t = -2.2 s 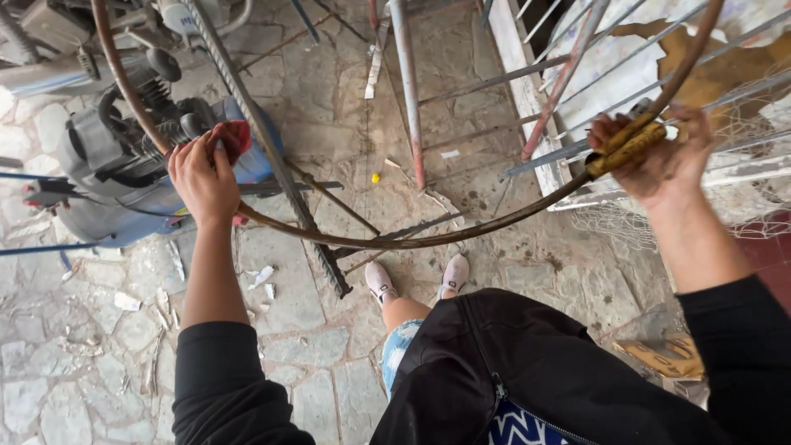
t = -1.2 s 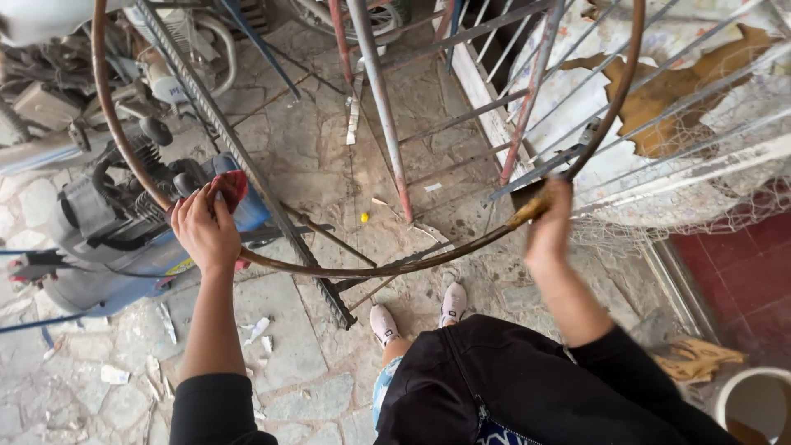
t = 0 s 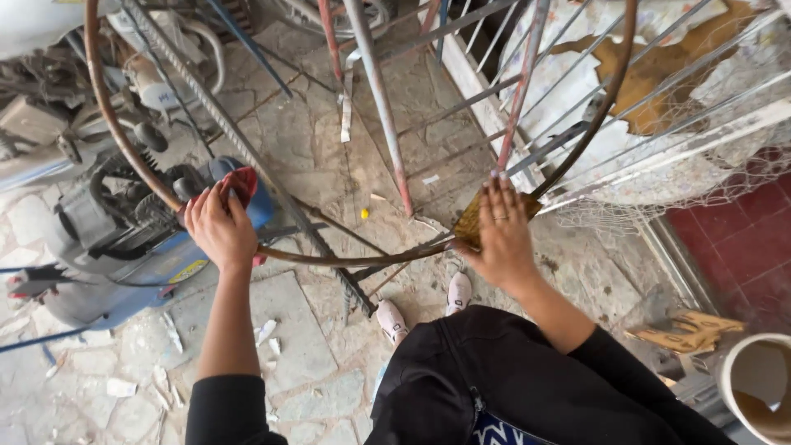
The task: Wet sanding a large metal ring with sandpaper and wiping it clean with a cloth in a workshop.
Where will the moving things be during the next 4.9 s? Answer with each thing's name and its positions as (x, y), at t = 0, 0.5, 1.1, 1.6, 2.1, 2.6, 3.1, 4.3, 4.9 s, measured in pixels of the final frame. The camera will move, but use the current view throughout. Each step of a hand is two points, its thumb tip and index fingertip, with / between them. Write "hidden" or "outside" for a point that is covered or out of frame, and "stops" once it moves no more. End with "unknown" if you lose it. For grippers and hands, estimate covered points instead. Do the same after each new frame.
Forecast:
large rusty metal ring: (377, 261) (372, 260) (382, 251) (419, 242) (397, 244) (418, 241) (395, 245) (467, 235) (424, 243)
folded yellow-brown sandpaper: (480, 216) (402, 257) (389, 265) (478, 233) (386, 265) (428, 249) (384, 260) (356, 279) (458, 246)
right hand: (465, 238)/(490, 183) (375, 308)/(396, 237) (348, 324)/(359, 256) (477, 242)/(471, 217) (405, 273)/(390, 253) (436, 265)/(429, 248) (374, 272)/(363, 261) (343, 271)/(352, 268) (468, 251)/(462, 236)

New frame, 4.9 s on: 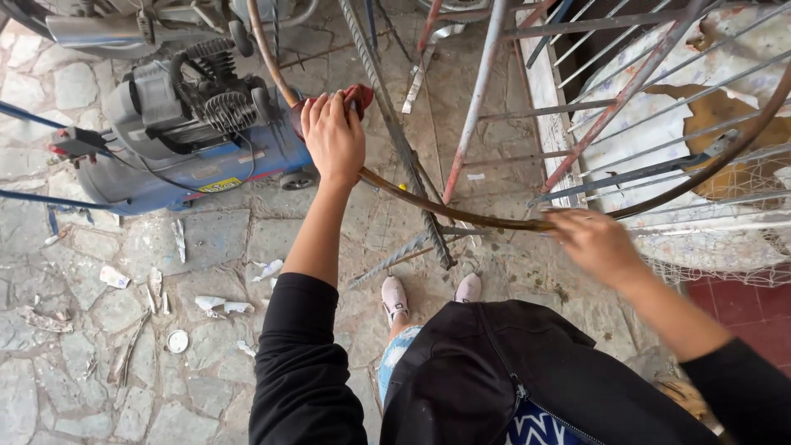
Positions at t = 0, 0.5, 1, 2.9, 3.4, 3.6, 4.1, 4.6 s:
large rusty metal ring: (488, 221) (429, 209) (448, 212) (671, 144) stops
folded yellow-brown sandpaper: (551, 225) (477, 212) (538, 212) outside outside outside outside outside
red cloth: (353, 99) (359, 97) (362, 92) hidden hidden hidden outside outside
right hand: (562, 233)/(559, 216) (484, 255)/(507, 206) (521, 241)/(553, 200) outside outside outside outside outside

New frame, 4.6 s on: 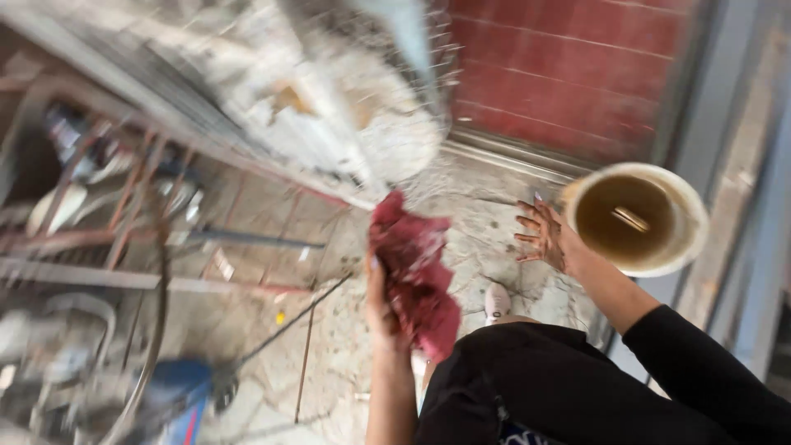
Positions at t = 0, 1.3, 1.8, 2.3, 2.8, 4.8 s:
large rusty metal ring: (163, 284) (163, 284) (205, 309) (193, 328) (184, 366) hidden
red cloth: (414, 272) (174, 289) (186, 229) (193, 250) (173, 327) (119, 432)
left hand: (387, 243)/(394, 228) (164, 372)/(110, 376) (167, 433)/outside outside (59, 443)/(58, 437) unknown
right hand: (542, 201)/(513, 207) (160, 260)/(150, 257) (198, 237)/(179, 238) (213, 267)/(188, 248) (177, 348)/(174, 318) (79, 441)/(124, 407)

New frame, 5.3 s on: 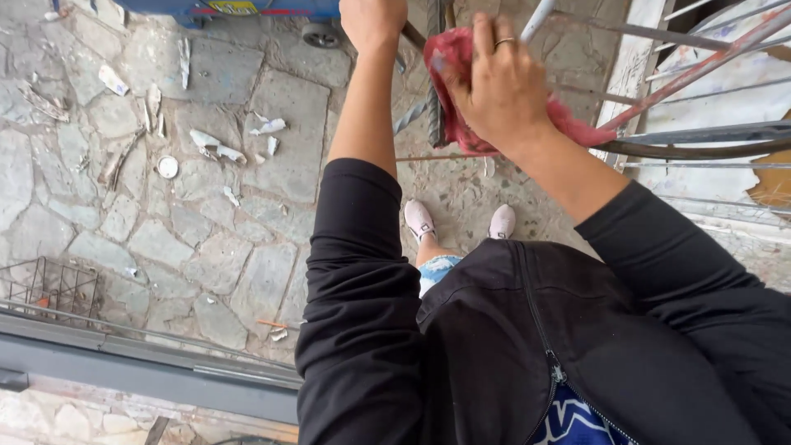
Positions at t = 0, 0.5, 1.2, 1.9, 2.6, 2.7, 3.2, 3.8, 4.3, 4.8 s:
large rusty metal ring: hidden hidden (639, 149) (607, 160) (588, 145) (574, 156) (497, 137) (473, 114) (470, 107) (520, 119)
red cloth: (476, 99) (595, 166) (502, 128) (545, 134) (582, 106) (573, 110) outside (743, 129) (746, 128) (475, 144)
right hand: (438, 54)/(475, 13) (588, 151)/(612, 138) (456, 56)/(469, 91) (495, 128)/(522, 86) (477, 71)/(489, 17) (506, 86)/(520, 35) outside (747, 113)/(774, 129) outside (464, 146)/(451, 136)

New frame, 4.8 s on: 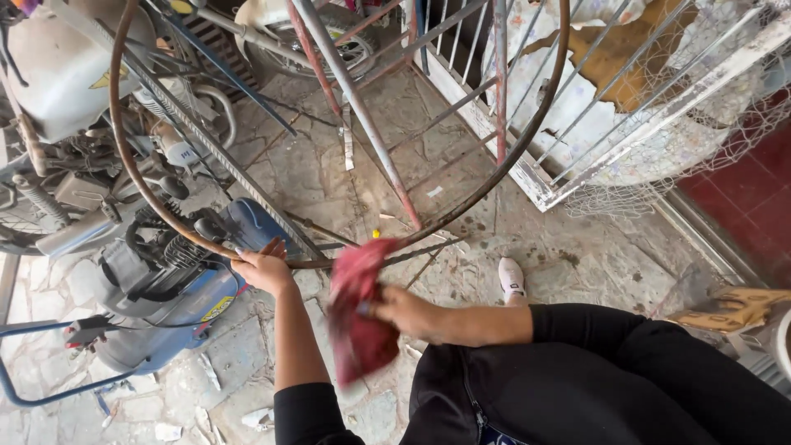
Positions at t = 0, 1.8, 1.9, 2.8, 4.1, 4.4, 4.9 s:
large rusty metal ring: (414, 236) (459, 218) (430, 232) (541, 113) (415, 244) (415, 247) (439, 235)
red cloth: (358, 309) (541, 128) (516, 152) (508, 171) (439, 409) (437, 344) (431, 240)
left hand: (242, 249)/(238, 248) (548, 119)/(532, 121) (519, 158)/(502, 142) (497, 180)/(493, 172) (426, 438)/(420, 415) (413, 363)/(432, 336) (385, 249)/(396, 223)
right hand: (348, 320)/(345, 315) (518, 32)/(523, 16) (517, 36)/(518, 18) (518, 35)/(519, 18) (368, 262)/(373, 265) (389, 225)/(395, 239) (431, 158)/(415, 208)

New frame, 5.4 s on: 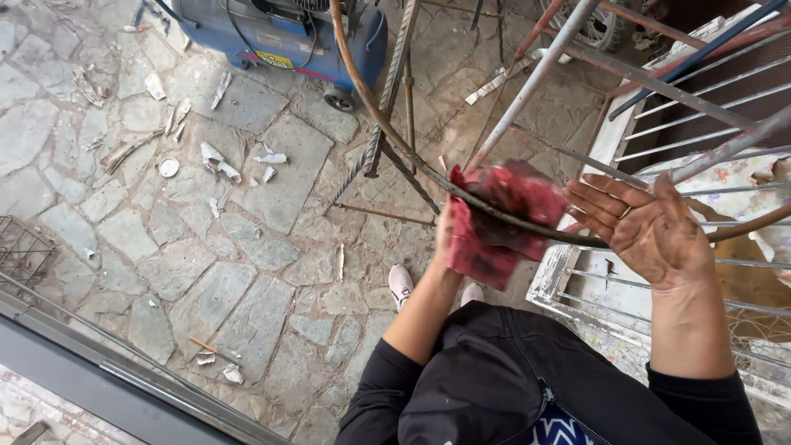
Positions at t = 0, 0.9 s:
large rusty metal ring: (538, 230) (457, 248)
red cloth: (501, 220) (328, 332)
left hand: (440, 185)/(459, 174) (316, 328)/(302, 294)
right hand: (668, 172)/(588, 177) (625, 247)/(567, 249)

